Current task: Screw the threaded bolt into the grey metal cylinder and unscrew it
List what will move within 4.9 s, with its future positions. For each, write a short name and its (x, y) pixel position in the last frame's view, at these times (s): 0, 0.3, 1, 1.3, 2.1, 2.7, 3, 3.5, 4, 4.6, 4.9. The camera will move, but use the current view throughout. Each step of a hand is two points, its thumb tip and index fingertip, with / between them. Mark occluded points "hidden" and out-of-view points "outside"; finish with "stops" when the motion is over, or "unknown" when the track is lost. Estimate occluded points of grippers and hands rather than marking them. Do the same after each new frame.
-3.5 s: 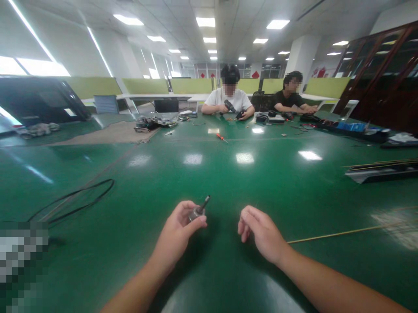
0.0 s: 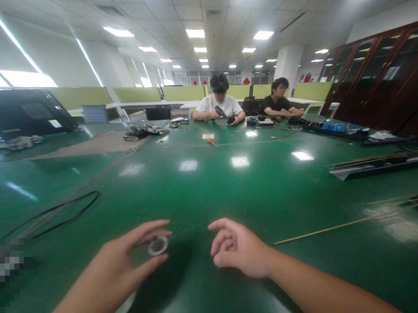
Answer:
grey metal cylinder with threaded bolt: hidden (213, 228) (214, 240) stops
right hand: (213, 265)/(208, 233) (223, 251)/(214, 226) (223, 249)/(219, 231) (218, 247)/(216, 239) (218, 247)/(218, 241) (219, 246)/(219, 242) stops

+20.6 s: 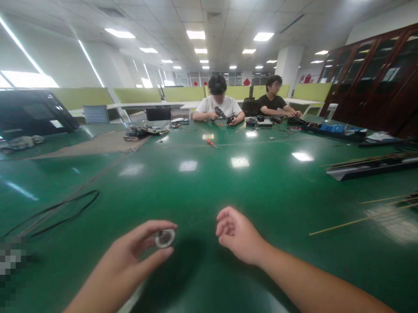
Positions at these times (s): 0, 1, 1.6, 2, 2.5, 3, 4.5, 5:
right hand: (221, 244)/(218, 224) (217, 254)/(211, 229) (217, 249)/(212, 244) (215, 249)/(213, 248) (214, 253)/(213, 253) (213, 251)/(211, 251) (214, 249)/(214, 252) (214, 250)/(215, 252)

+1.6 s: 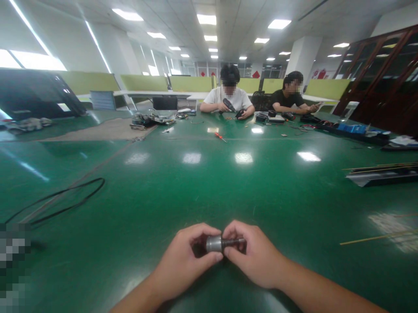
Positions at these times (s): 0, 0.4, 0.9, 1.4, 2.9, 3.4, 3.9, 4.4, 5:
left hand: (221, 255)/(222, 241) (221, 254)/(226, 238) (226, 263)/(230, 248) (222, 259)/(220, 246) (222, 259)/(219, 245) (222, 259)/(219, 246) (221, 258)/(217, 244) stops
right hand: (229, 251)/(224, 245) (226, 251)/(224, 250) (226, 255)/(225, 255) (225, 253)/(223, 254) (226, 252)/(226, 255) stops

